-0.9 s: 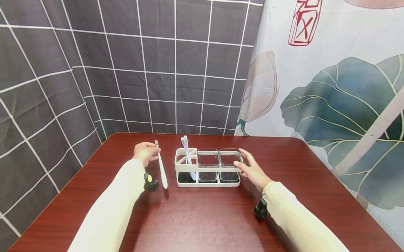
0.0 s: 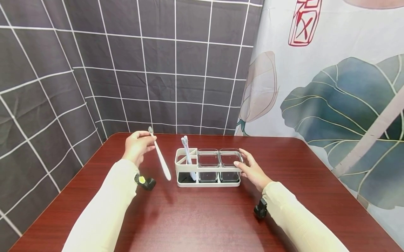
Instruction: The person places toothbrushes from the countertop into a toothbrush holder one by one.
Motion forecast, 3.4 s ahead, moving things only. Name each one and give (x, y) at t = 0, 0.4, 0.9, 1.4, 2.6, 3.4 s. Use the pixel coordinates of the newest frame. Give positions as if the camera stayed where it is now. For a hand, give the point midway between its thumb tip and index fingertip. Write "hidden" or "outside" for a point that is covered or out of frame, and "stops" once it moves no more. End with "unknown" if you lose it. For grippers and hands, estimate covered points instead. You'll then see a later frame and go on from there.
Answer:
white toothbrush: (160, 154) (164, 146) (167, 141) (171, 139) (188, 153) (189, 157)
left hand: (155, 136) (157, 128) (156, 124) (161, 124) (188, 140) (190, 148)

